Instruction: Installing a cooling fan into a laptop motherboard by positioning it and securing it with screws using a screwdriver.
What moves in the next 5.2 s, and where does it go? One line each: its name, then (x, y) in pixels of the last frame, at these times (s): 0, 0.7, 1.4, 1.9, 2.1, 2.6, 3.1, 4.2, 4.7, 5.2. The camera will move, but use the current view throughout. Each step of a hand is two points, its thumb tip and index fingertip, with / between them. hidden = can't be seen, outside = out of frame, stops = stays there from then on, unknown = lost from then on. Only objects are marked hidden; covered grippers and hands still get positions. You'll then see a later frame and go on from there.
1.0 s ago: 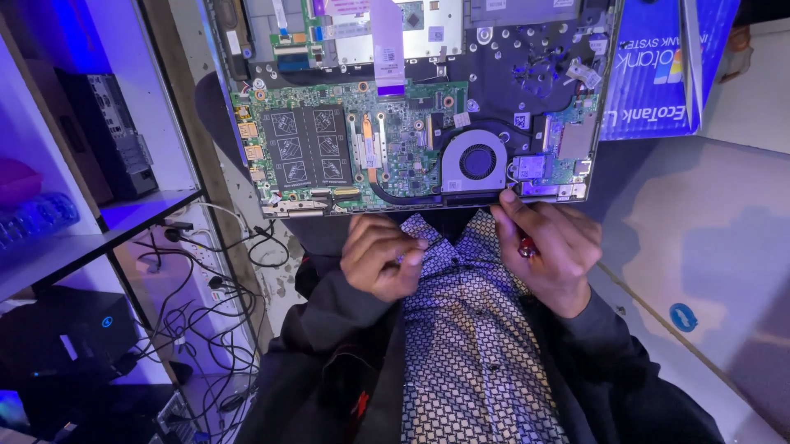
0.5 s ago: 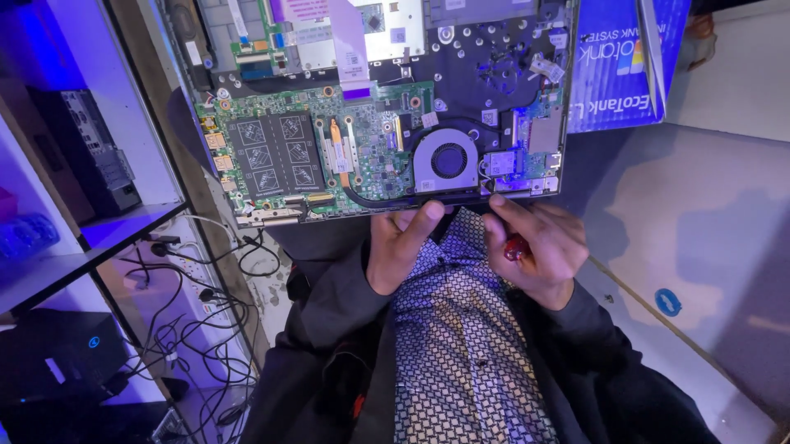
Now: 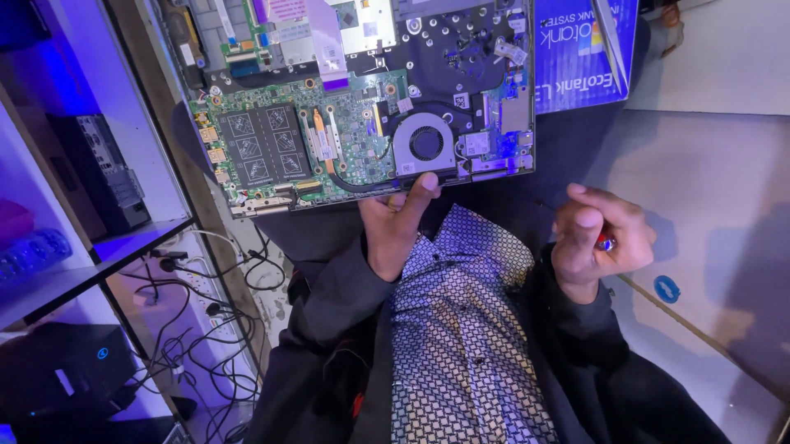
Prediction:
open laptop with exposed motherboard and fan: (355, 79) (360, 66) (367, 78) (383, 77) (387, 68) (383, 60) (377, 57) (378, 63) stops
red-handled screwdriver: (604, 242) (596, 239) (581, 235) (598, 179) (587, 171) (582, 167) (580, 164) (579, 159) stops
left hand: (431, 181)/(424, 172) (437, 156)/(435, 154) (448, 160)/(436, 142) (265, 219)/(237, 199) (246, 193)/(204, 170) (241, 162)/(208, 147) (242, 157)/(205, 140) (255, 171)/(217, 151) (226, 182)/(218, 157) (253, 173)/(222, 153)
right hand: (589, 210)/(578, 189) (569, 205)/(550, 192) (555, 202)/(540, 189) (578, 156)/(571, 144) (567, 151)/(569, 130) (558, 137)/(569, 125) (557, 134)/(572, 125) (559, 134)/(571, 126) (564, 132)/(576, 123) (568, 138)/(572, 126)

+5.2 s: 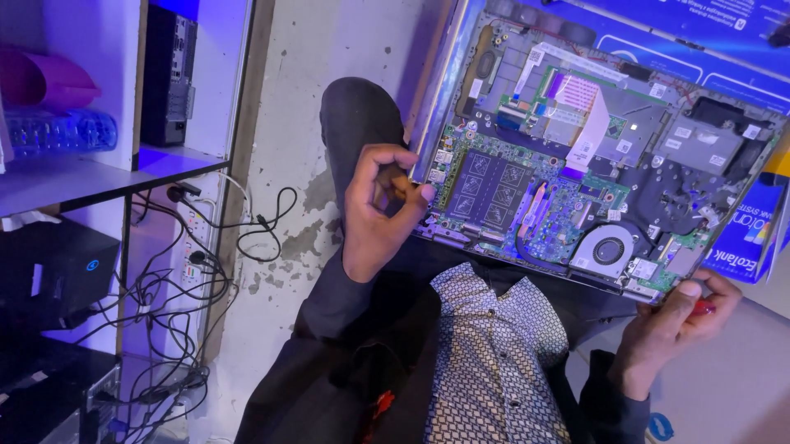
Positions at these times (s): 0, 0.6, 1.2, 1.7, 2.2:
left hand: (432, 192)/(414, 161) (472, 190)/(464, 148) (502, 231)/(489, 167) (501, 230)/(479, 164) (491, 220)/(478, 166)

